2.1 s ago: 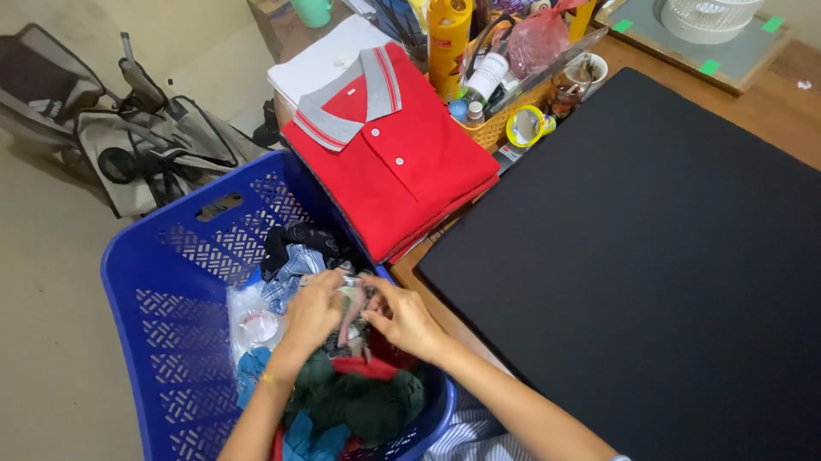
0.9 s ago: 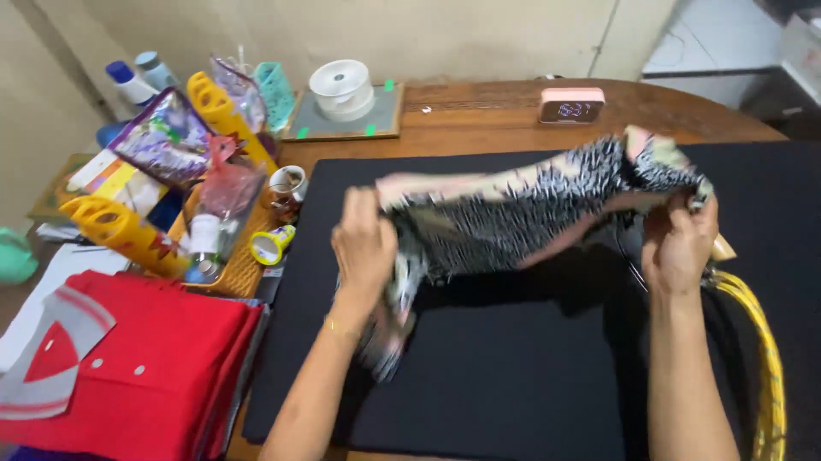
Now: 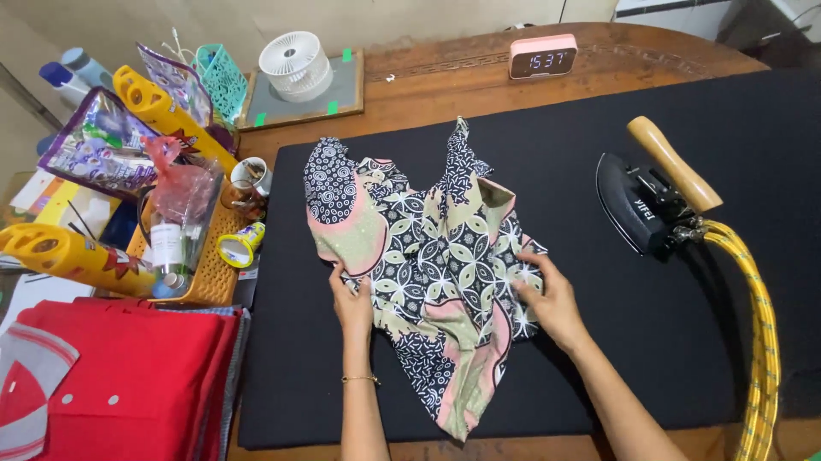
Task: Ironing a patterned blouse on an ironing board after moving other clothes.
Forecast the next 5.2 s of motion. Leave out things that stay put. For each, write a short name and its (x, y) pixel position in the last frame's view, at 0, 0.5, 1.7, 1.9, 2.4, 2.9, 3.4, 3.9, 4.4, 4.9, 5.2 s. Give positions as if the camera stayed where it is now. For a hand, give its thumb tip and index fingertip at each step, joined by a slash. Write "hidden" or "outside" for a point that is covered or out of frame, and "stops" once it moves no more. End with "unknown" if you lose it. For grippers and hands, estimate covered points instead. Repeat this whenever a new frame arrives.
patterned batik blouse: (430, 262) (440, 276) (441, 214) (459, 219) (426, 235) (296, 145) (380, 238) (378, 210) (408, 215) (399, 220) (403, 214)
left hand: (367, 280)/(340, 264) (432, 252)/(418, 212) (229, 231)/(211, 200) (173, 238)/(155, 208) (231, 241)/(220, 224) (51, 206)/(82, 155) (231, 283)/(231, 266) (284, 279)/(289, 263) (314, 307)/(300, 294) (319, 307)/(312, 293) (324, 305)/(317, 290)
right hand: (516, 287)/(521, 261) (546, 306)/(529, 280) (689, 111)/(685, 95) (715, 88)/(716, 81) (566, 165)/(556, 153) (513, 111)/(479, 128) (470, 221)/(477, 216) (489, 94)/(442, 123) (553, 209)/(571, 193) (530, 196)/(514, 186) (568, 134)/(555, 124)

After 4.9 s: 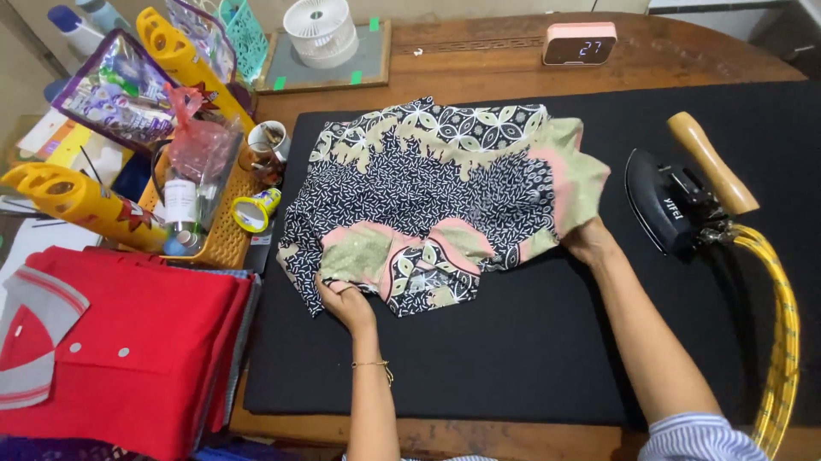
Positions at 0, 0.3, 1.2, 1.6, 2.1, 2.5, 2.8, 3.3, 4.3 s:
patterned batik blouse: (423, 199) (429, 193) (435, 201) (437, 205) (435, 195) (438, 191) (443, 192) stops
black iron with wooden handle: (682, 195) (682, 195) (682, 195) (682, 195) (682, 195) (682, 195) (682, 195) (682, 195) (639, 303)
left hand: (333, 280)/(326, 267) (339, 279)/(332, 263) (339, 276)/(335, 263) (353, 266)/(340, 257) (375, 265)/(368, 255) stops
right hand: (563, 184)/(544, 174) (610, 124)/(594, 113) (499, 289)/(510, 281) (580, 230)/(590, 245) (595, 174)/(616, 159) (530, 282)/(509, 262) (547, 280)/(523, 263) (490, 290)/(496, 273) (630, 291)/(652, 273)

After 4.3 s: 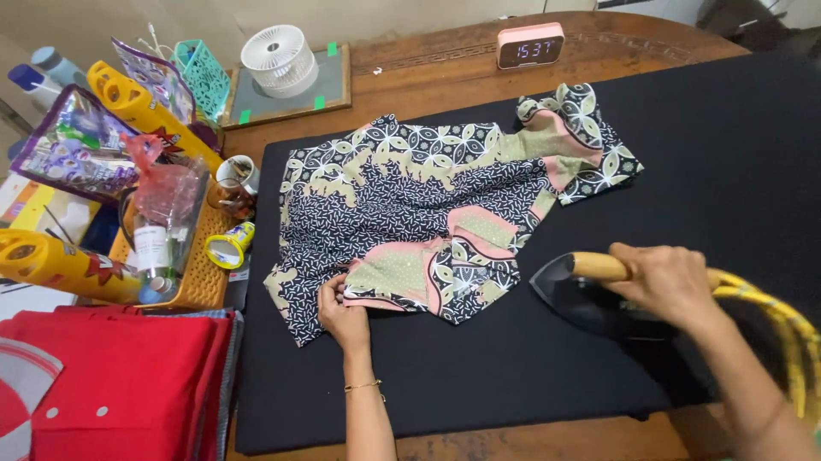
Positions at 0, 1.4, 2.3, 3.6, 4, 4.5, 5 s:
patterned batik blouse: (417, 207) (410, 200) (419, 205) (430, 207) (404, 219) (411, 217) (370, 213)
black iron with wooden handle: (609, 292) (469, 268) (578, 298) (747, 194) stops
left hand: (350, 286)/(345, 278) (349, 285)/(345, 278) (349, 286)/(346, 280) (494, 282)/(495, 275) (530, 333)/(526, 323) (435, 264)/(456, 253) (280, 296)/(280, 272)
right hand: (602, 280)/(620, 260) (451, 247)/(461, 238) (570, 283)/(581, 266) (542, 246)/(555, 224) (502, 245)/(494, 239) (491, 290)/(477, 285) (550, 191)/(538, 181)

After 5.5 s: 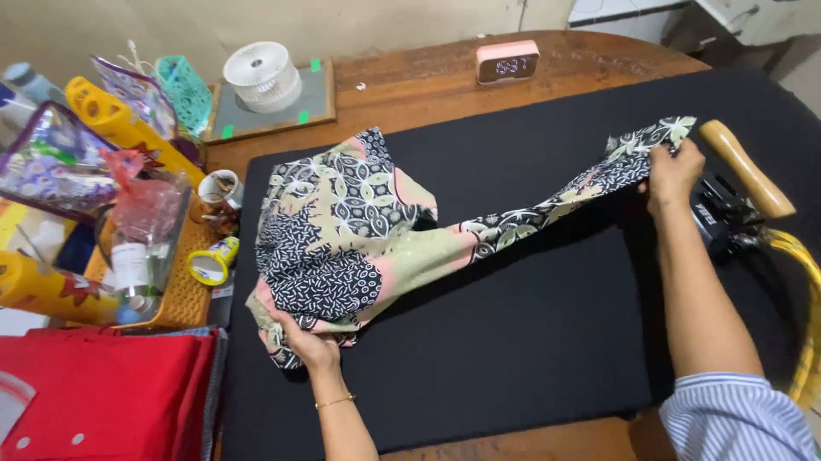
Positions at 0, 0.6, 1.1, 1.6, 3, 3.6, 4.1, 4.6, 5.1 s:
patterned batik blouse: (372, 250) (370, 261) (380, 256) (384, 254) (368, 252) (394, 257) (394, 258) (387, 256) (368, 257)
left hand: (272, 311)/(277, 284) (262, 318)/(264, 274) (267, 312)/(272, 271) (264, 315)/(271, 275) (267, 319)/(275, 274) (263, 326)/(272, 282) (263, 338)/(272, 301) stops
right hand: (652, 149)/(650, 143) (584, 199)/(626, 167) (687, 156)/(702, 156) (638, 210)/(651, 226) (414, 223)/(416, 180) (633, 199)/(644, 175) (533, 219)/(523, 203) (524, 200)/(523, 195) (384, 229)/(388, 223)

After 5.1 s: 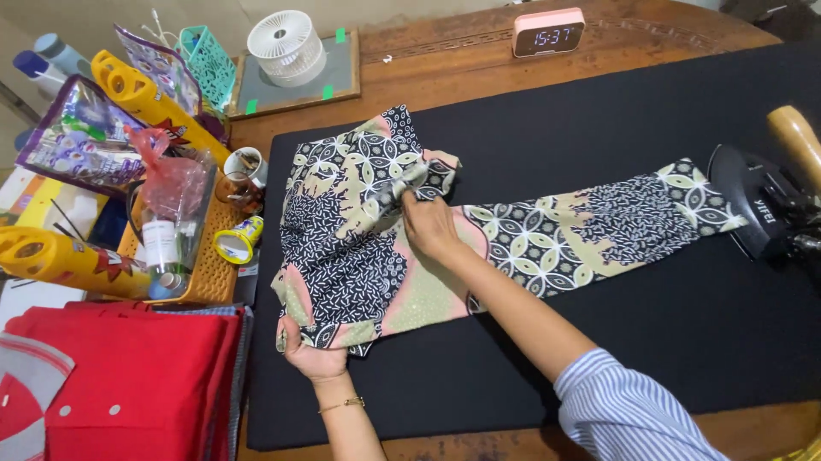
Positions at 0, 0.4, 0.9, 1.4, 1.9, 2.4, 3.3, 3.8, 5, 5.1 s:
patterned batik blouse: (391, 243) (409, 239) (405, 236) (410, 238) (413, 236) (410, 237) (397, 229) (398, 234) stops
black iron with wooden handle: (767, 195) (767, 195) (767, 195) (777, 200) (792, 211) (641, 255) (445, 272) (438, 313) (582, 240) (619, 217)
right hand: (409, 215)/(413, 208) (585, 199)/(581, 189) (632, 184)/(641, 175) (803, 167)/outside outside (628, 240)/(633, 226) (431, 254)/(429, 247) (421, 300)/(423, 288) (581, 207)/(586, 197) (619, 187)/(625, 174)

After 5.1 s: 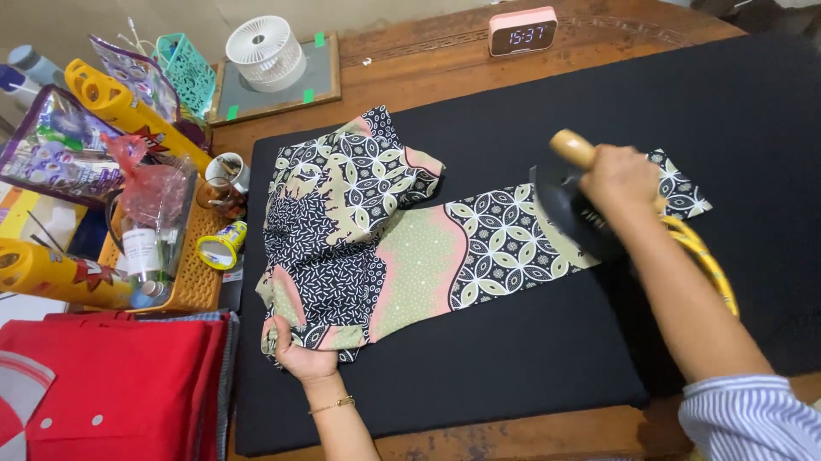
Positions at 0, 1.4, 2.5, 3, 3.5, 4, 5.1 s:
patterned batik blouse: (382, 233) (410, 226) (453, 213) (441, 218) (561, 151) (584, 156) (585, 155)
black iron with wooden handle: (584, 202) (799, 210) stops
left hand: (277, 316)/(283, 280) (420, 269)/(432, 237) (531, 246)/(540, 237) (520, 265)/(519, 245) (354, 249)/(364, 220) (398, 207)/(375, 202) (370, 227)/(324, 214)
right hand: (591, 178)/(596, 164) (602, 246)/(602, 237) (770, 121)/(766, 120) (544, 215)/(534, 215) (809, 78)/(806, 77) (647, 180)/(664, 167) (594, 204)/(590, 193)

